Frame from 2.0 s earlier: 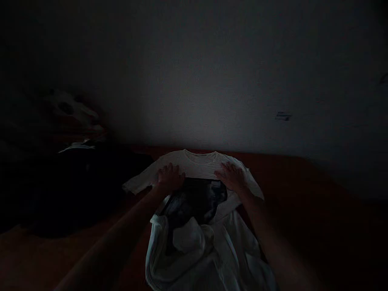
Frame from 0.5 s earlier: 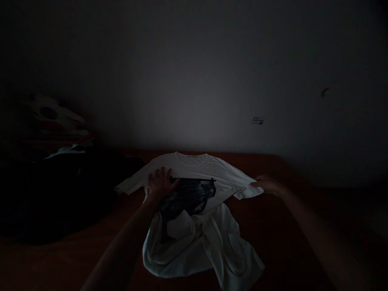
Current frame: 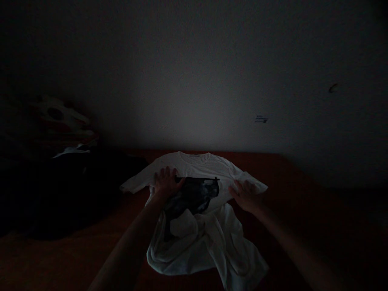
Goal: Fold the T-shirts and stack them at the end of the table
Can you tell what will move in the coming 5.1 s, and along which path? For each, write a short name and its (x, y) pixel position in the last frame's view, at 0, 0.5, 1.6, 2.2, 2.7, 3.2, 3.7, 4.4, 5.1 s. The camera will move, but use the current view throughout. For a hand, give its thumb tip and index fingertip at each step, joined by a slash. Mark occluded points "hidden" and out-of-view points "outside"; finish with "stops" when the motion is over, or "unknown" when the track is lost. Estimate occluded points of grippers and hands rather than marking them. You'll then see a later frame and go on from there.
white T-shirt with dark print: (195, 208) (199, 207) (200, 209) (202, 209) (196, 208) (197, 211) (195, 227) (196, 220) (196, 213)
left hand: (183, 179)/(174, 169) (183, 178)/(176, 169) (162, 229)/(170, 222) (157, 226)/(162, 224) (121, 238)/(132, 228) (146, 255)/(151, 240) (119, 280)/(130, 265) (165, 189)/(169, 185) (167, 188)/(166, 190)
right hand: (229, 189)/(232, 181) (240, 189)/(243, 182) (237, 232)/(234, 222) (242, 237)/(236, 235) (278, 226)/(271, 230) (243, 240)/(244, 240) (252, 258)/(259, 270) (237, 217)/(231, 213) (231, 198)/(235, 201)

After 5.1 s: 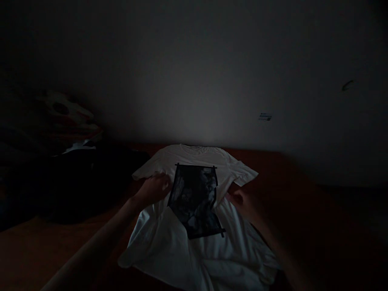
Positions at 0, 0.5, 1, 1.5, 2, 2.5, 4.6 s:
white T-shirt with dark print: (195, 205) (196, 211) (200, 214) (199, 211) (199, 208) (192, 208) (187, 209)
left hand: (169, 183)/(167, 184) (146, 228)/(143, 228) (153, 211)/(157, 202) (158, 190)/(160, 182) (144, 168)/(141, 168) unknown
right hand: (227, 193)/(231, 195) (245, 213)/(246, 218) (249, 225)/(249, 216) (249, 232)/(250, 220) (253, 221)/(251, 220) (253, 233)/(253, 232) (251, 224)/(247, 221)

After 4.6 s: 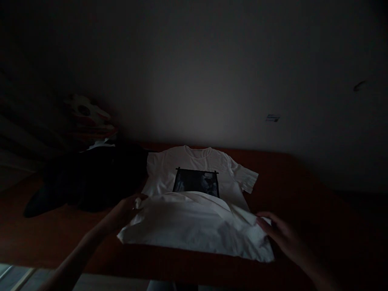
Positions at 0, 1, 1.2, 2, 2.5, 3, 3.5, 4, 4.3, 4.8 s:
left hand: (142, 208)/(148, 202) (144, 182)/(146, 178) (152, 169)/(149, 164) (170, 180)/(173, 170) (154, 194)/(161, 182) (157, 188)/(160, 188) (160, 193)/(162, 189) (163, 194)/(163, 194) (158, 187)/(161, 187) (159, 191)/(163, 189)
right hand: (258, 218)/(253, 217) (253, 224)/(250, 217) (252, 225)/(249, 217) (252, 225)/(249, 219) (210, 191)/(211, 192) (185, 176)/(187, 179) (190, 174)/(191, 174) (189, 181)/(187, 175) (190, 176)/(188, 175) (190, 175)/(188, 175)

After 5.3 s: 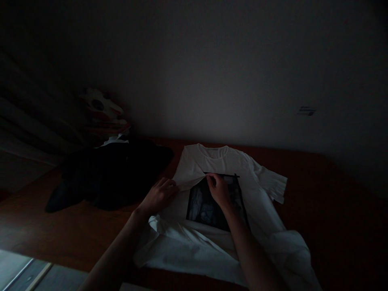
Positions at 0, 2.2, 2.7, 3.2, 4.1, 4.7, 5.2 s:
right hand: (208, 176)/(205, 176) (205, 179)/(203, 173) (234, 170)/(233, 170) (277, 179)/(281, 182) (267, 206)/(259, 190) (266, 199)/(261, 196) (257, 204)/(255, 198)

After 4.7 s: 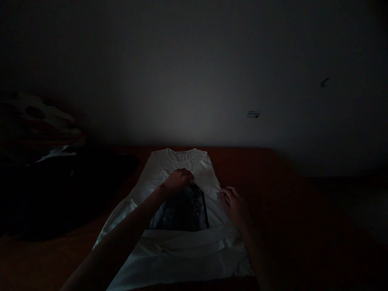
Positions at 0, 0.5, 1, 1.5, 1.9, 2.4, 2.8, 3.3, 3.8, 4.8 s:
white T-shirt with dark print: (181, 213) (181, 212) (182, 211) (179, 211) (177, 214) (176, 218) (177, 218) (176, 219) stops
left hand: (188, 181)/(192, 182) (206, 172)/(208, 168) (207, 164)/(206, 156) (198, 173)/(199, 164) (123, 241)/(130, 220) (100, 244)/(105, 244) (98, 256)/(103, 248) (91, 223)/(99, 217) (94, 220)/(99, 212) (104, 195)/(105, 198)
right hand: (222, 194)/(219, 192) (214, 200)/(213, 194) (215, 199)/(213, 195) (213, 203)/(210, 197) (217, 204)/(214, 201) (236, 244)/(234, 235) (236, 240)/(233, 226) (241, 227)/(239, 227) (248, 234)/(239, 225) (244, 200)/(235, 196)

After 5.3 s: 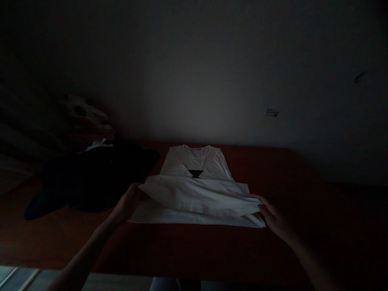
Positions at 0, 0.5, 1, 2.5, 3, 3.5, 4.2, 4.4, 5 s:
white T-shirt with dark print: (196, 192) (196, 213) (197, 216) (194, 202) (194, 202) (193, 195) (196, 194) (195, 189) (196, 192)
left hand: (142, 195)/(144, 191) (117, 235)/(126, 226) (141, 171)/(139, 174) (167, 162)/(169, 159) (162, 158)/(162, 157) unknown
right hand: (258, 201)/(248, 197) (276, 238)/(267, 235) (253, 194)/(249, 187) (224, 164)/(222, 162) (227, 162)/(228, 163) (224, 149)/(224, 149) (225, 150)/(226, 150) (224, 147)/(225, 146) (232, 205)/(231, 189)

